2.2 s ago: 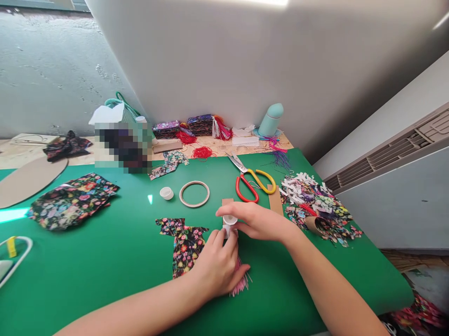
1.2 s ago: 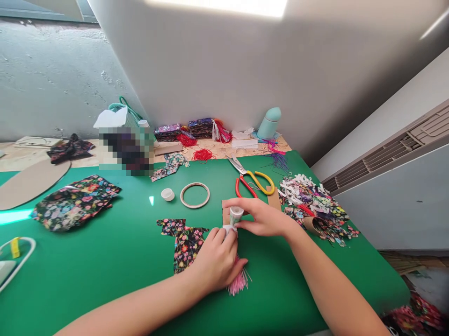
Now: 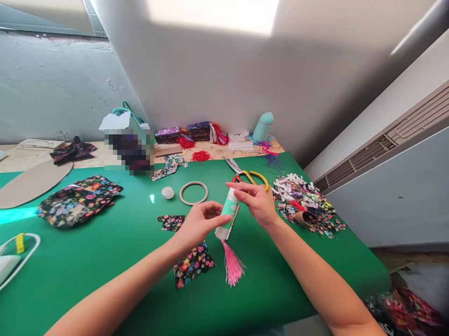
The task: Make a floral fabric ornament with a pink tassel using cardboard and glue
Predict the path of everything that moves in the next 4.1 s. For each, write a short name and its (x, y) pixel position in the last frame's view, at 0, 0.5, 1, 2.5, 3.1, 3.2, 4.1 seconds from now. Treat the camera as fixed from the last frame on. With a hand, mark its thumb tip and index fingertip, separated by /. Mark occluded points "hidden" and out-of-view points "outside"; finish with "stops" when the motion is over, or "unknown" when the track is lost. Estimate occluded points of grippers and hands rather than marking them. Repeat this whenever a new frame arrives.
white and green glue stick: (227, 214) (229, 214) (227, 213) (233, 203) (230, 213) (229, 212) (229, 209)
left hand: (234, 217)/(230, 214) (232, 214)/(234, 215) (233, 215)/(228, 213) (248, 267)/(233, 230) stops
right hand: (234, 192)/(228, 185) (237, 190)/(228, 185) (235, 192)/(227, 185) (233, 213)/(226, 201) (230, 219)/(222, 214) stops

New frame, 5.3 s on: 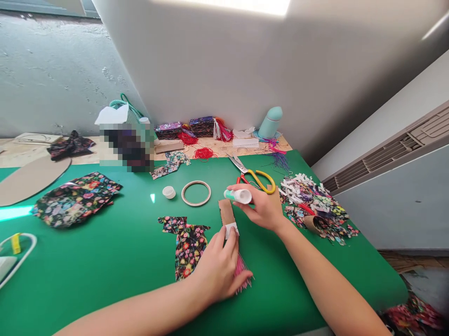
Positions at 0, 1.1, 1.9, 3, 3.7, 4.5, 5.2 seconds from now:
white and green glue stick: (238, 196) (230, 195) (226, 189) (237, 185) (238, 181) (228, 201) (224, 209)
right hand: (237, 203)/(229, 192) (230, 202)/(223, 194) (226, 198)/(221, 185) (234, 192)/(231, 176) (236, 188)/(235, 172) (230, 210)/(221, 194) (229, 216)/(217, 206)

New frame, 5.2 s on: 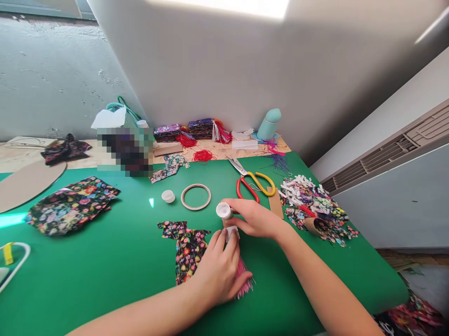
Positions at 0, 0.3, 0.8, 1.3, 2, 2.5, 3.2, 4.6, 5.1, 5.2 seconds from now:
white and green glue stick: (224, 213) (230, 210) (227, 217) (228, 221) (232, 221) (241, 210) (237, 213) stops
right hand: (229, 220)/(217, 210) (232, 220)/(221, 205) (235, 224)/(221, 211) (232, 227)/(221, 220) (234, 227)/(225, 221) (240, 220)/(233, 208) (239, 215)/(227, 207) (236, 216)/(227, 205) (238, 219)/(232, 209) (238, 221)/(230, 211)

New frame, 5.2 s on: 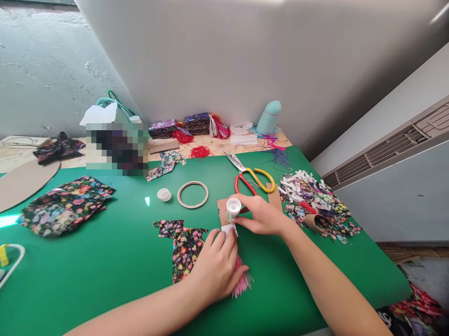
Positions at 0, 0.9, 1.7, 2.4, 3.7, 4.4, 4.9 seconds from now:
white and green glue stick: (232, 208) (230, 210) (231, 208) (233, 201) (228, 197) (227, 201) (230, 200)
right hand: (235, 220)/(227, 210) (233, 219)/(223, 207) (232, 219)/(225, 209) (232, 211)/(225, 197) (227, 206)/(222, 195) (226, 212)/(221, 199) (227, 212)/(223, 198)

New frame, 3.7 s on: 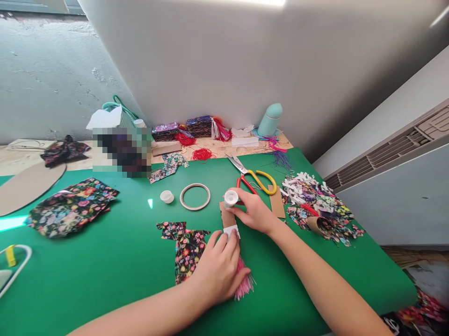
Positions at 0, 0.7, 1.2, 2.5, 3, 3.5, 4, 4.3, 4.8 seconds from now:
white and green glue stick: (230, 199) (229, 203) (233, 202) (230, 203) (226, 208) (227, 202) (222, 206) (229, 204) (221, 205)
right hand: (229, 208)/(224, 196) (228, 213)/(223, 200) (229, 214)/(225, 200) (230, 207)/(222, 200) (226, 220)/(219, 208) (226, 206)/(220, 197) (222, 215)/(216, 202) (226, 214)/(220, 201) (226, 207)/(217, 201)

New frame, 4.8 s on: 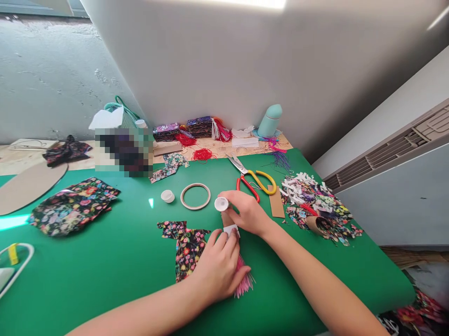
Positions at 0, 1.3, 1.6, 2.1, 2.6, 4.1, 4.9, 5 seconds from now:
white and green glue stick: (222, 204) (227, 216) (232, 214) (232, 216) (230, 218) (237, 217) (237, 214) (237, 218)
right hand: (227, 207)/(218, 201) (228, 220)/(219, 214) (229, 223)/(224, 213) (233, 217)/(223, 212) (232, 220)/(222, 215) (236, 222)/(226, 216) (237, 218)/(226, 212) (237, 216)/(226, 213)

